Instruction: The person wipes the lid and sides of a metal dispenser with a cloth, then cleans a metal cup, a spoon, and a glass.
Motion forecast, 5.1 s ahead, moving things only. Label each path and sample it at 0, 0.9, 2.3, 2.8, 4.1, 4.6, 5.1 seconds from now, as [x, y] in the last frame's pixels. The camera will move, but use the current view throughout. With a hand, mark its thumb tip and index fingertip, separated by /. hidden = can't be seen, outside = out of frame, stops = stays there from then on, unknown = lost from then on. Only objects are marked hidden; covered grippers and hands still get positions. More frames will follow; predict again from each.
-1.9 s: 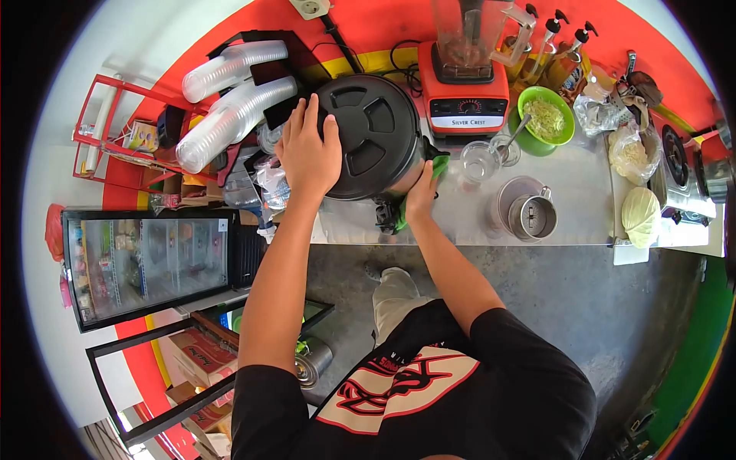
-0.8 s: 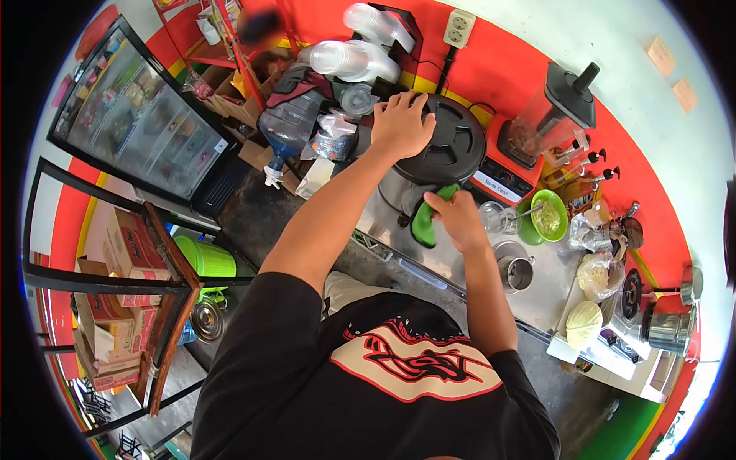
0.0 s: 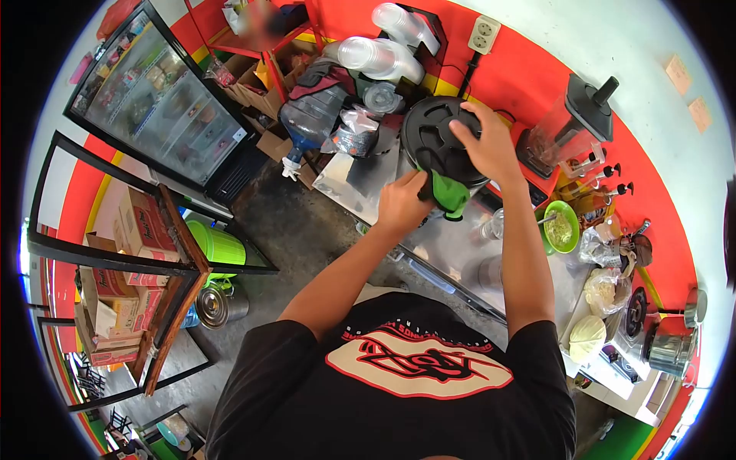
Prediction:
steel drink dispenser with black lid: [443, 149] [448, 152] [436, 148] [422, 145] [426, 141] [424, 152] [414, 164]
green cleaning cloth: [446, 193] [433, 223] [414, 177] [400, 175] [403, 161] [393, 147] [392, 165]
left hand: [430, 194]/[425, 179] [430, 206]/[432, 216] [404, 161]/[397, 146] [408, 171]/[396, 160] [423, 174]/[422, 160] [399, 149]/[408, 142] [391, 164]/[405, 160]
right hand: [455, 121]/[465, 107] [444, 138]/[458, 114] [439, 142]/[456, 118] [442, 143]/[460, 125] [449, 142]/[472, 134] [449, 160]/[473, 153] [451, 159]/[458, 132]

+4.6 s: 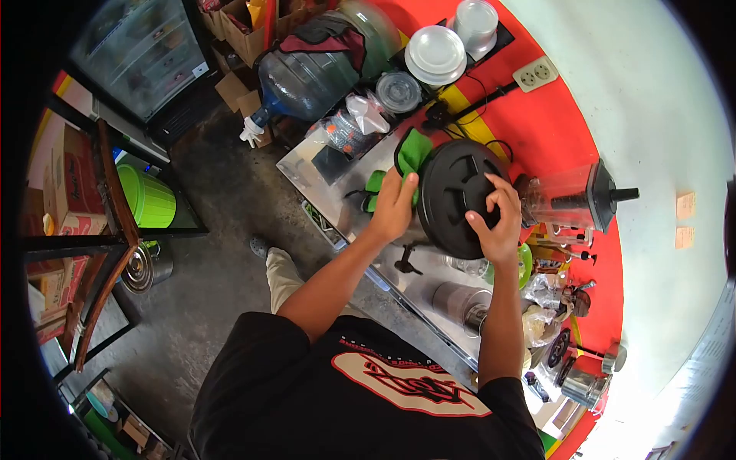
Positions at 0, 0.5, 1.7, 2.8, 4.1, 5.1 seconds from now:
steel drink dispenser with black lid: [454, 201] [439, 212] [413, 204] [407, 204] [508, 216] [457, 204]
green cleaning cloth: [403, 163] [389, 179] [402, 168] [410, 160] [548, 246] [469, 169]
left hand: [412, 171]/[419, 162] [393, 182]/[404, 175] [393, 173]/[405, 163] [413, 154]/[425, 160] [547, 253]/[566, 241] [471, 191]/[478, 150]
right hand: [467, 209]/[494, 210] [470, 209]/[488, 183] [445, 229]/[458, 191] [441, 227]/[461, 185] [554, 236]/[547, 208] [472, 165]/[463, 154]

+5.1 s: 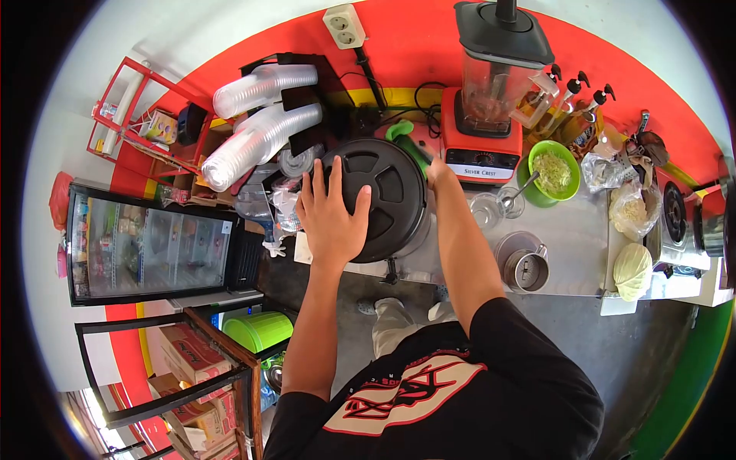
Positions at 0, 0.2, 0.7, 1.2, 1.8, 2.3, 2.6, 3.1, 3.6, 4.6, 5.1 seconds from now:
steel drink dispenser with black lid: [377, 202] [377, 203] [372, 211] [349, 224] [340, 225] [337, 218] [338, 217] [340, 214] [341, 213] [349, 207] [350, 211]
green cleaning cloth: [407, 143] [418, 150] [410, 142] [427, 228] [372, 117] [373, 149] [366, 139] [372, 152] [385, 156] [399, 132] [410, 148]
left hand: [365, 188]/[336, 156] [363, 187]/[336, 156] [361, 198]/[336, 165] [346, 209]/[318, 177] [339, 183]/[316, 157] [340, 183]/[319, 154] [339, 185]/[321, 157] [339, 184]/[322, 155] stops
right hand: [402, 139]/[392, 136] [426, 147]/[417, 142] [416, 160]/[405, 146] [416, 187]/[406, 183] [371, 129]/[374, 108] [377, 186]/[356, 179] [361, 166]/[351, 145] [375, 190]/[356, 183] [379, 193]/[365, 183] [381, 154]/[370, 141] [387, 178]/[382, 162]

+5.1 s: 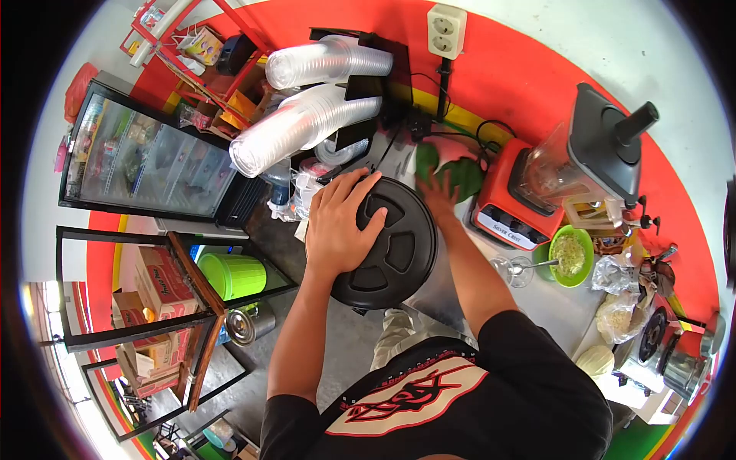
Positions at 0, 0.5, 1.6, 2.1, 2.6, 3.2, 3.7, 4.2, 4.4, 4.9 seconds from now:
steel drink dispenser with black lid: [377, 244] [373, 243] [377, 242] [380, 242] [377, 253] [364, 257] [380, 242] [425, 173] [437, 152] [442, 140]
green cleaning cloth: [451, 174] [452, 159] [432, 171] [450, 157] [452, 194] [463, 265] [445, 265] stops
left hand: [380, 209]/[376, 173] [381, 214]/[379, 175] [380, 213]/[380, 175] [382, 212]/[381, 175] [383, 213]/[381, 181] [335, 274]/[309, 226] [352, 279]/[326, 216] [396, 199]/[359, 152] [405, 181]/[372, 137] [416, 164]/[382, 123]
right hand: [417, 194]/[417, 174] [425, 173]/[430, 151] [410, 192]/[403, 187] [427, 172]/[427, 156] [434, 217]/[430, 197] [427, 277]/[438, 252] [391, 296]/[427, 255] [422, 232]/[471, 197] [436, 212]/[484, 185] [446, 194]/[489, 174]

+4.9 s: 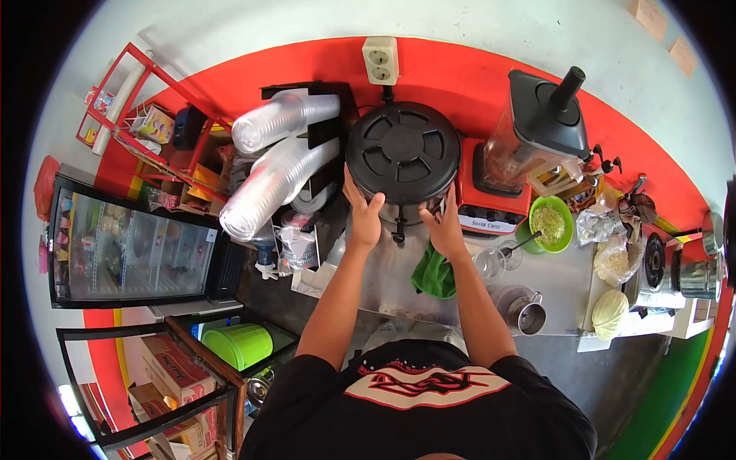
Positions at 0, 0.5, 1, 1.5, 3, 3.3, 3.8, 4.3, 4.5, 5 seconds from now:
green cleaning cloth: [436, 273] [442, 258] [393, 248] [420, 289] [444, 295] [353, 270] [336, 277] [431, 294] [446, 308] [494, 344]
left hand: [386, 190]/[345, 161] [378, 273]/[360, 243] [325, 286]/[292, 265] [318, 287]/[293, 263] [316, 287]/[294, 262] [296, 283]/[294, 271] [302, 299]/[293, 280] [367, 292]/[360, 271] [371, 292]/[365, 269] [448, 321]/[456, 301]
right hand: [420, 208]/[453, 178] [419, 267]/[444, 243] [355, 250]/[378, 229] [391, 304]/[394, 282] [418, 318]/[424, 283] [331, 300]/[319, 265] [322, 298]/[314, 275] [426, 304]/[431, 283] [443, 322]/[447, 303] [506, 342]/[508, 335]

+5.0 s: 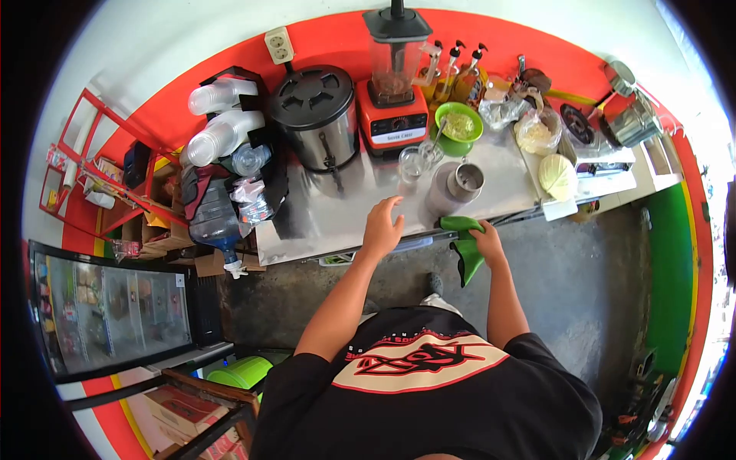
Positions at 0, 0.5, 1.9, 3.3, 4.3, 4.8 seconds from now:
green cleaning cloth: [465, 244] [508, 203] [440, 164] [373, 200] [457, 179] [489, 161]
metal cup with handle: [466, 181] [466, 177] [407, 161] [337, 185] [424, 192] [419, 190]
left hand: [401, 216]/[399, 194] [476, 190]/[458, 152] [420, 189]/[378, 138] [377, 197]/[315, 172] [439, 215]/[411, 181] [435, 207]/[406, 179]
right hand: [469, 227]/[469, 221] [531, 196]/[522, 173] [425, 173]/[420, 141] [374, 194]/[373, 172] [471, 161]/[461, 145] [493, 156]/[493, 146]

